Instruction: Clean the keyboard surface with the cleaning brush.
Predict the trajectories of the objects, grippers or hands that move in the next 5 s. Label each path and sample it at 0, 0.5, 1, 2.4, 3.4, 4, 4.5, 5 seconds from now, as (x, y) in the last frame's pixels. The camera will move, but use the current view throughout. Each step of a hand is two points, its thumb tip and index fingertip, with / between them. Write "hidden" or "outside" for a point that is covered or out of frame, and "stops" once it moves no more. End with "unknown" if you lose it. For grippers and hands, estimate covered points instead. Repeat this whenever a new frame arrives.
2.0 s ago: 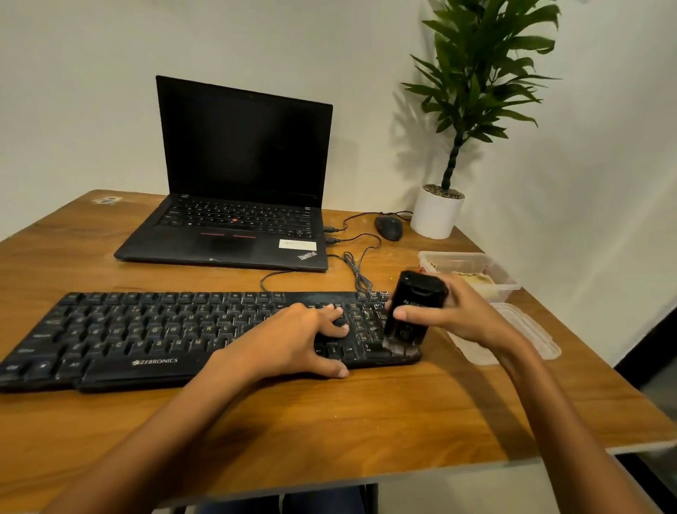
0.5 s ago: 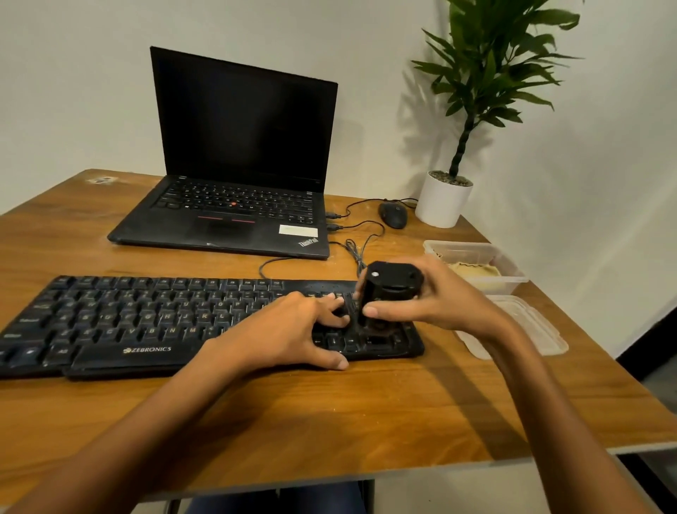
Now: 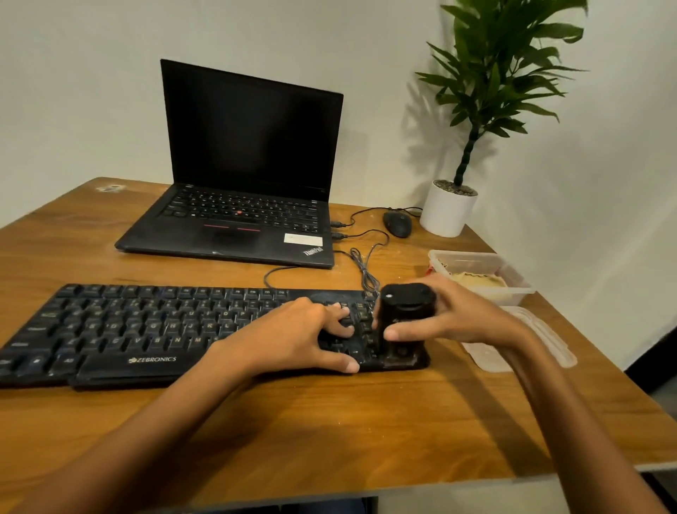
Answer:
black cleaning brush: (405, 321) (393, 286) (388, 272) (422, 291) (409, 288) (412, 276) (403, 281) (391, 258)
left hand: (361, 366)/(361, 323) (360, 370)/(361, 320) (357, 371)/(360, 320) (366, 353)/(357, 299) (364, 351)/(357, 298) (366, 352)/(357, 297) (370, 344)/(360, 299) (371, 343)/(359, 293)
right hand: (390, 328)/(381, 312) (378, 296)/(369, 284) (363, 289)/(368, 269) (408, 312)/(399, 292) (389, 304)/(382, 286) (392, 291)/(387, 274) (387, 292)/(380, 277) (373, 265)/(370, 253)

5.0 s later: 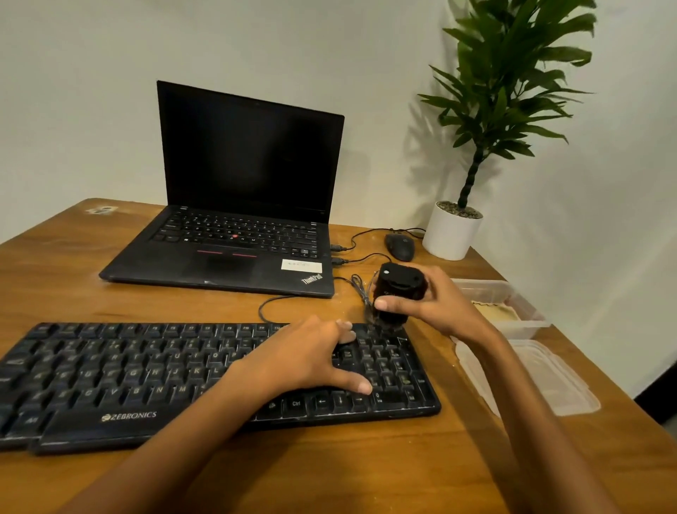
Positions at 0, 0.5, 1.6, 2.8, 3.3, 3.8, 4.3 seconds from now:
black cleaning brush: (397, 294) (381, 305) (383, 300) (423, 308) (395, 306) (399, 290) (382, 276)
left hand: (375, 389)/(362, 328) (375, 388)/(364, 340) (374, 397)/(360, 339) (375, 394)/(364, 327) (374, 394)/(363, 328) (373, 396)/(363, 329) (373, 362)/(369, 332)
right hand: (377, 303)/(374, 287) (363, 319)/(361, 301) (363, 302)/(365, 287) (400, 322)/(407, 305) (376, 309)/(373, 295) (373, 304)/(379, 287) (371, 270)/(371, 255)

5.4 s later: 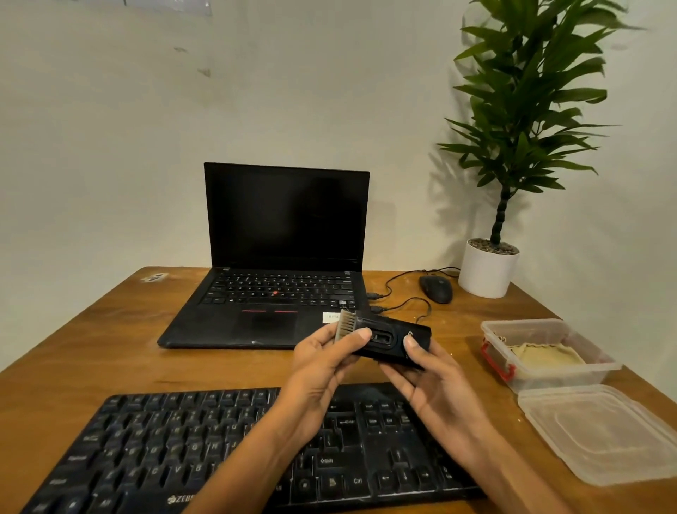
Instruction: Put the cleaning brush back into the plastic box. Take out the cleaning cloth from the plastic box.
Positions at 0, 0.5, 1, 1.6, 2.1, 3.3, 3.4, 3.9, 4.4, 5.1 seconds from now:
black cleaning brush: (386, 337) (389, 344) (395, 340) (504, 383) (650, 471) (652, 506) stops
yellow cleaning cloth: (546, 356) (546, 356) (546, 356) (546, 356) (546, 356) (546, 356) (546, 356) (538, 358) (536, 353) (467, 326)
left hand: (368, 334)/(367, 322) (382, 345)/(374, 329) (384, 364)/(365, 314) (504, 423)/(478, 379) outside/(609, 446) (579, 372)/(557, 350) (558, 353)/(546, 337) (524, 346)/(526, 352) (535, 347)/(527, 340) (451, 301)/(447, 299)
right hand: (403, 345)/(395, 325) (399, 346)/(390, 328) (405, 353)/(409, 319) (533, 419)/(531, 352) outside (618, 360)/(603, 340) (596, 347)/(581, 333) (555, 361)/(543, 352) (545, 355)/(541, 349) (495, 300)/(488, 295)

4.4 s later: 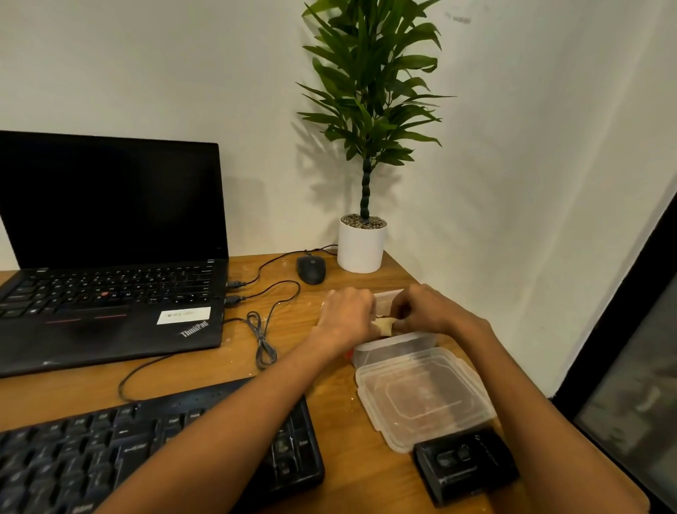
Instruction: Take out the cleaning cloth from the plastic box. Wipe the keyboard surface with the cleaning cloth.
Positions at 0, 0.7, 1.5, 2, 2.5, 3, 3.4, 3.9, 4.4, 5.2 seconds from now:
yellow cleaning cloth: (383, 326) (285, 313) outside (67, 509) (94, 457) (122, 450) (109, 455) (113, 450) (55, 476) (10, 496)
left hand: (379, 321)/(372, 315) (265, 288)/(265, 285) (8, 494)/(25, 467) outside/(46, 510) (48, 397)/(46, 416) (71, 410)/(59, 408) (15, 407)/(47, 394) (35, 424)/(61, 398) (20, 422)/(33, 420) outside/(21, 391)
right hand: (392, 326)/(391, 321) (310, 282)/(307, 277) (107, 461)/(124, 441) outside/(112, 480) (149, 388)/(143, 380) (166, 391)/(171, 387) (173, 375)/(176, 369) (159, 387)/(172, 388) (20, 392)/(32, 371) outside/(11, 419)

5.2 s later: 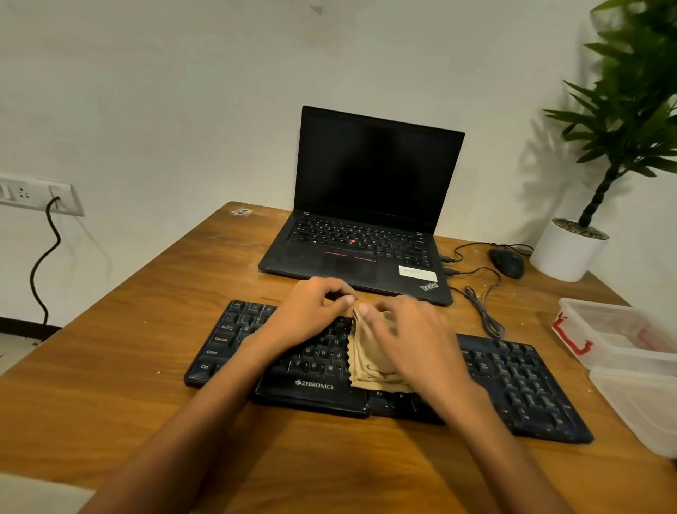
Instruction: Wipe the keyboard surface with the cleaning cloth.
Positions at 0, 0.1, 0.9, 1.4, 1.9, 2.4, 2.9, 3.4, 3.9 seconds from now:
yellow cleaning cloth: (370, 357) (361, 351) (369, 324) (286, 297) (261, 321) (254, 308) (254, 316) (279, 305) (261, 305)
left hand: (354, 295)/(361, 294) (350, 293)/(356, 291) (300, 304)/(311, 297) (227, 325)/(239, 298) (234, 330)/(240, 298) (233, 329)/(236, 296) (234, 334)/(238, 301) (239, 332)/(240, 300) (237, 353)/(236, 300)
right hand: (355, 303)/(370, 310) (334, 328)/(362, 310) (364, 342)/(361, 308) (303, 310)/(276, 278) (284, 302)/(245, 311) (276, 310)/(235, 307) (273, 308)/(238, 308) (286, 306)/(269, 305) (274, 305)/(235, 285)

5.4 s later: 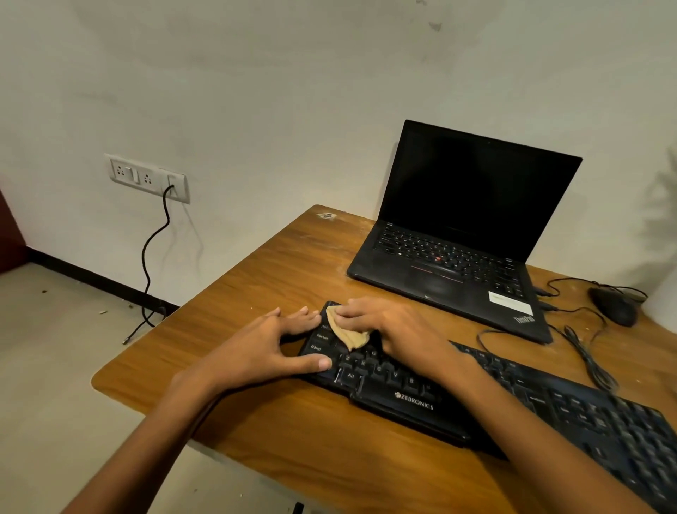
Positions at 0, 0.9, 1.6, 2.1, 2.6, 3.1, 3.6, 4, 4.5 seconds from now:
yellow cleaning cloth: (348, 330) (364, 316) (359, 371) (339, 379) (355, 355) (323, 379) (361, 363) (362, 368) (363, 385)
left hand: (331, 364)/(328, 309) (333, 368)/(338, 302) (332, 365)/(334, 312) (324, 330)/(341, 302) (325, 332)/(339, 305) (323, 330)/(339, 306) (339, 336)/(353, 306) (338, 335)/(350, 306) (336, 332)/(347, 307)
right hand: (366, 333)/(333, 315) (385, 317)/(354, 310) (371, 369)/(345, 365) (367, 368)/(317, 355) (373, 346)/(328, 337) (348, 367)/(301, 361) (383, 368)/(336, 338) (381, 374)/(337, 350) (389, 392)/(337, 376)

